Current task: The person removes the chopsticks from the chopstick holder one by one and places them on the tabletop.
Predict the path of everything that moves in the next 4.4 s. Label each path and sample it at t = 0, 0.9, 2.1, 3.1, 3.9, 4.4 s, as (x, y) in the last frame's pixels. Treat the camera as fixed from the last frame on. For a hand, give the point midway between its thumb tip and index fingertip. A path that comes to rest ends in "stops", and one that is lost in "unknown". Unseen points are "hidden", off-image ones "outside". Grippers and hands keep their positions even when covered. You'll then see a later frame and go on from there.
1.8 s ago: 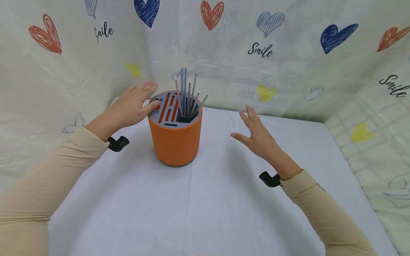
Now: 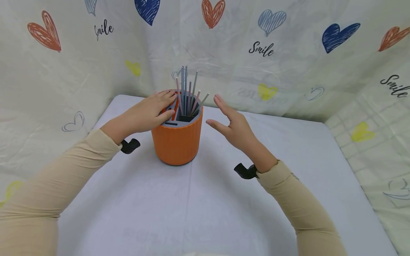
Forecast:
pale green chopstick: (201, 105) (201, 105) (202, 100) (222, 80) (253, 83) (232, 113)
right hand: (216, 109) (208, 102) (208, 92) (241, 60) (271, 61) (245, 91)

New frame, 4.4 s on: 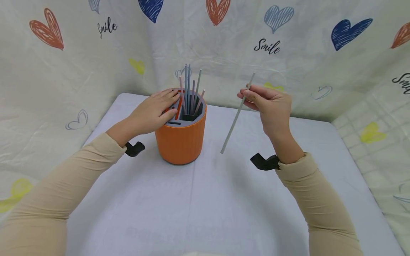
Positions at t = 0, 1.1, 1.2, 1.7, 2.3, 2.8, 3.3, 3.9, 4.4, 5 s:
pale green chopstick: (238, 113) (225, 142) (225, 142) (222, 148) (219, 154) (217, 157) stops
right hand: (251, 89) (232, 114) (231, 115) (229, 122) (223, 130) (222, 133) (224, 133) (225, 133) (229, 133) (231, 128)

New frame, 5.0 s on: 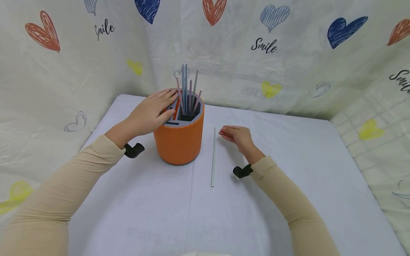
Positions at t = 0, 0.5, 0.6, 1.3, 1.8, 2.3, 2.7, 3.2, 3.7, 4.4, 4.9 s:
pink chopstick: (197, 102) (197, 102) (197, 102) (197, 102) (197, 102) (197, 102) (197, 101) (198, 99) (207, 80) (251, 56) (247, 103)
right hand: (229, 127) (222, 125) (222, 122) (222, 104) (218, 97) (209, 97) (201, 98) (202, 94) (212, 68) (274, 35) (264, 68)

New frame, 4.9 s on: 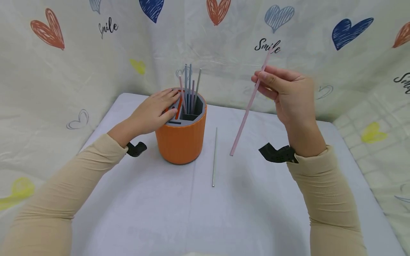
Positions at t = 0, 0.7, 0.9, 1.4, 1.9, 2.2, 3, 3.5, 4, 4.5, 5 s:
pink chopstick: (250, 104) (229, 144) (227, 145) (224, 152) (223, 155) stops
right hand: (269, 68) (237, 118) (235, 120) (231, 128) (229, 132) (229, 134) (230, 135) (233, 135) (238, 126) (234, 115) (226, 104)

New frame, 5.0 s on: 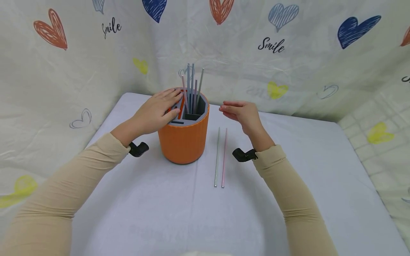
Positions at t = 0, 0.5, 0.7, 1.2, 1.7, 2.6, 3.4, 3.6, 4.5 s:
pale green chopstick: (199, 90) (199, 90) (199, 90) (199, 90) (200, 89) (215, 71) (258, 48) (261, 52) (243, 136)
right hand: (229, 104) (221, 92) (216, 89) (206, 83) (204, 80) (222, 53) (284, 14) (282, 25) (253, 110)

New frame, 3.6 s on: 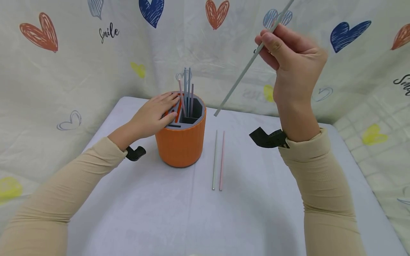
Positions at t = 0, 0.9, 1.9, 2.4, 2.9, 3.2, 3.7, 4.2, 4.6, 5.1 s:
pale green chopstick: (254, 56) (240, 138) (234, 155) (233, 161) (232, 161) (232, 160) (228, 162) stops
right hand: (274, 30) (249, 113) (242, 132) (238, 138) (237, 139) (237, 139) (239, 141) (241, 127) (234, 119) (226, 99)

